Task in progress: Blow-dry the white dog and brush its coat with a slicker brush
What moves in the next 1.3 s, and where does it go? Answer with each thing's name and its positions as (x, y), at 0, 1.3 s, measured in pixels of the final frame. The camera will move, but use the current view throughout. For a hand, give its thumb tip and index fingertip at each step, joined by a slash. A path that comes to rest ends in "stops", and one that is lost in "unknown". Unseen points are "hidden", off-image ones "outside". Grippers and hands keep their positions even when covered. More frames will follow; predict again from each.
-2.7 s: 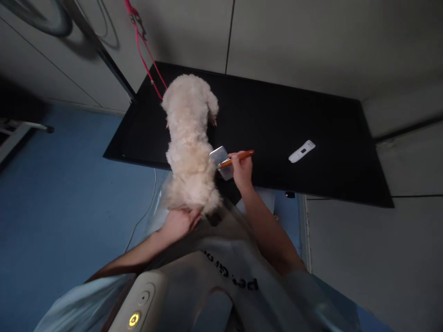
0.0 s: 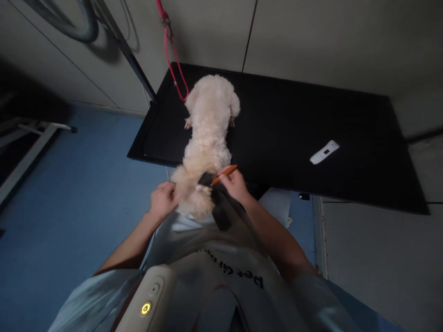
slicker brush with orange handle: (216, 178) (214, 162)
left hand: (178, 192)/(177, 193) (193, 149)/(188, 156)
right hand: (223, 173)/(225, 173) (217, 163)/(218, 162)

